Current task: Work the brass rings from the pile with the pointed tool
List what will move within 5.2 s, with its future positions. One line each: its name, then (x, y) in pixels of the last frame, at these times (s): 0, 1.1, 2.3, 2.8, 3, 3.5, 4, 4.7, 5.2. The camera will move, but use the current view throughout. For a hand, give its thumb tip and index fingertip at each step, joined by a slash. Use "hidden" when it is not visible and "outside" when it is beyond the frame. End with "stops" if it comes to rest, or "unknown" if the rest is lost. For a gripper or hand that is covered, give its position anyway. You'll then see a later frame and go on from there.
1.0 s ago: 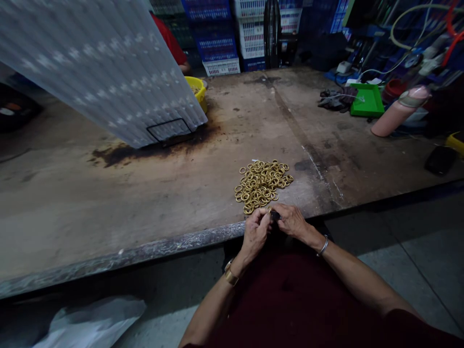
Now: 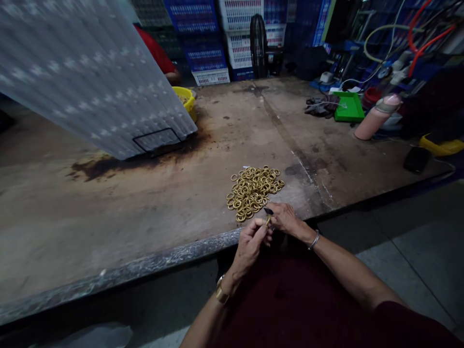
black pointed tool: (269, 211) (280, 187) (268, 219) (272, 212) (273, 213) (275, 211) (277, 206) (269, 212) (273, 207)
brass ring: (268, 221) (252, 237) hidden hidden hidden hidden hidden hidden hidden
brass ring: hidden (277, 187) (260, 216) (260, 216) (260, 216) (263, 216) (265, 216) (260, 212) (263, 213)
left hand: (267, 224)/(268, 229) (259, 218)/(253, 227) (259, 216)/(258, 217) (256, 214)/(255, 219) (257, 215)/(255, 220) (262, 217)/(256, 225) (261, 220)/(264, 215) (261, 213)/(262, 213) (264, 213)/(264, 215)
right hand: (271, 215)/(267, 213) (279, 189)/(278, 187) (262, 220)/(259, 221) (264, 212)/(263, 217) (265, 211)/(264, 216) (264, 210)/(267, 217) (264, 210)/(271, 213) (261, 211)/(264, 214) (262, 208)/(266, 216)

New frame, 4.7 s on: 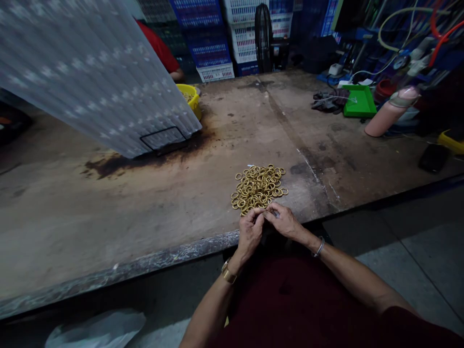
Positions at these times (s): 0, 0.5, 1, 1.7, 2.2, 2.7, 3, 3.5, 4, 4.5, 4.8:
brass ring: (265, 213) (267, 213) (267, 214) (266, 217) (265, 217) (266, 219) (264, 223) (264, 219) (263, 223) stops
left hand: (265, 213)/(267, 213) (269, 214)/(268, 215) (269, 213)/(268, 219) (264, 215)/(264, 219) (266, 215)/(264, 221) (266, 217)/(264, 224) (266, 222)/(264, 229) (261, 220)/(260, 226) (261, 221)/(258, 227) (264, 223)/(260, 220) (262, 221)/(259, 222)
right hand: (265, 212)/(268, 214) (267, 208)/(271, 216) (267, 209)/(271, 216) (274, 222)/(268, 223) (274, 222)/(268, 222) (273, 224)/(268, 223) (272, 221)/(266, 219) (264, 211)/(268, 219) (262, 220)/(267, 222) (265, 218)/(268, 220) (264, 218)/(268, 220)

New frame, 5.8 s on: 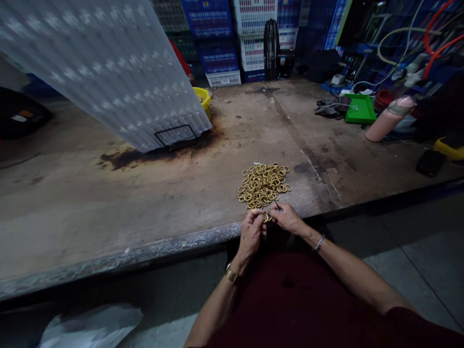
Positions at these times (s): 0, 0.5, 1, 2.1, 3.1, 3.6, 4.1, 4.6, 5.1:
black pointed tool: (279, 207) (280, 203) (279, 204) (278, 207) (274, 213) (295, 185) (294, 183) (283, 192) (283, 196)
brass ring: (267, 217) (270, 216) (270, 215) (269, 205) (269, 207) (273, 209) (266, 219) hidden hidden
brass ring: (289, 189) (289, 189) (289, 189) (289, 189) (289, 189) (289, 189) (289, 187) (274, 201) (273, 201)
left hand: (265, 214)/(263, 213) (272, 220)/(270, 217) (269, 213)/(264, 219) (270, 203)/(265, 207) (272, 201)/(263, 207) (276, 208)/(277, 206) (271, 201)/(270, 211) (272, 204)/(273, 199) (275, 204)/(274, 205)
right hand: (270, 211)/(273, 216) (270, 210)/(276, 213) (270, 210)/(274, 213) (267, 208)/(264, 206) (280, 213)/(273, 210) (292, 187)/(291, 185) (293, 187)/(292, 186) (275, 201)/(278, 200) (273, 198)/(278, 205)

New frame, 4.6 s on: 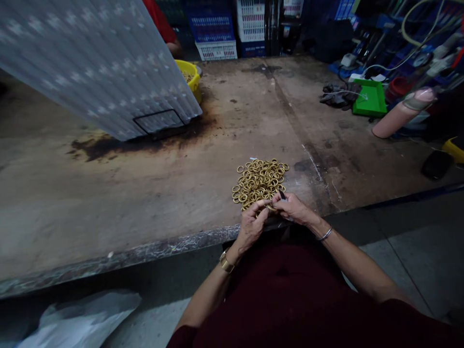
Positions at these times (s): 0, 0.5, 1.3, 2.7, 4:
black pointed tool: (282, 195) (282, 200) (276, 205) (282, 192) (280, 198)
brass ring: (272, 207) (271, 208) (270, 211) (263, 217) hidden
brass ring: hidden hidden hidden (277, 193) (266, 204)
left hand: (270, 209)/(270, 202) (272, 210)/(271, 210) (274, 214)/(270, 219) (267, 204)/(263, 205) (265, 206)/(264, 209)
right hand: (272, 206)/(276, 204) (270, 202)/(275, 209) (278, 210)/(272, 209) (278, 194)/(274, 191) (270, 198)/(270, 204)

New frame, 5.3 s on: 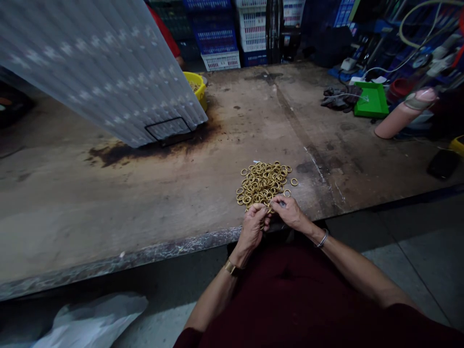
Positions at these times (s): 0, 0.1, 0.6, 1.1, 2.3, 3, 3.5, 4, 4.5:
black pointed tool: (281, 203) (281, 204) (279, 201) (279, 205) (281, 204) (276, 205) (311, 178) (299, 178) (299, 179)
brass ring: (268, 208) (268, 209) (268, 212) (267, 212) (270, 212) (269, 216) (267, 248) hidden hidden
left hand: (269, 207)/(264, 209) (270, 208)/(266, 208) (268, 208)/(265, 210) (266, 207)/(265, 211) (269, 209)/(267, 212) (271, 214)/(265, 216) (271, 247)/(266, 250) (273, 230)/(273, 232) unknown
right hand: (271, 203)/(272, 208) (271, 204)/(272, 208) (268, 203)/(274, 212) (268, 206)/(273, 212) (271, 203)/(273, 209) (280, 212)/(274, 207) (308, 181)/(305, 176) (296, 180)/(299, 176) (300, 184)/(300, 178)

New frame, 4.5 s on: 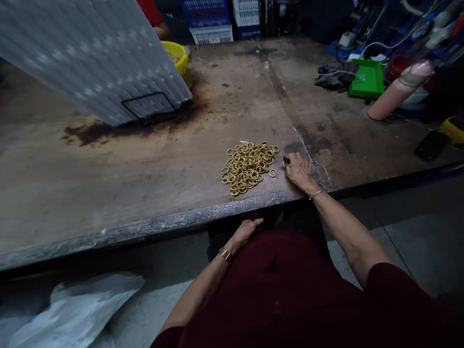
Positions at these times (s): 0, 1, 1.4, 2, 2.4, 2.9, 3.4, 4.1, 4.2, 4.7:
black pointed tool: (286, 160) (269, 189) (275, 196) (277, 196) (278, 194) (269, 198) (273, 172) (273, 187) (275, 192) (271, 192)
brass ring: (285, 164) (260, 201) (262, 199) (265, 198) (267, 198) (266, 202) (262, 203) (257, 200) hidden hidden
brass ring: (273, 173) (273, 173) (273, 173) (273, 173) (273, 173) (273, 173) (270, 180) (267, 192) (264, 195) (260, 198)
right hand: (288, 165)/(288, 160) (259, 202)/(262, 200) (264, 195)/(267, 201) (265, 196)/(266, 200) (269, 194)/(269, 199) (273, 202)/(267, 201) (271, 176)/(271, 168) (267, 189)/(269, 190) (265, 193)/(268, 196) (262, 193)/(267, 201)

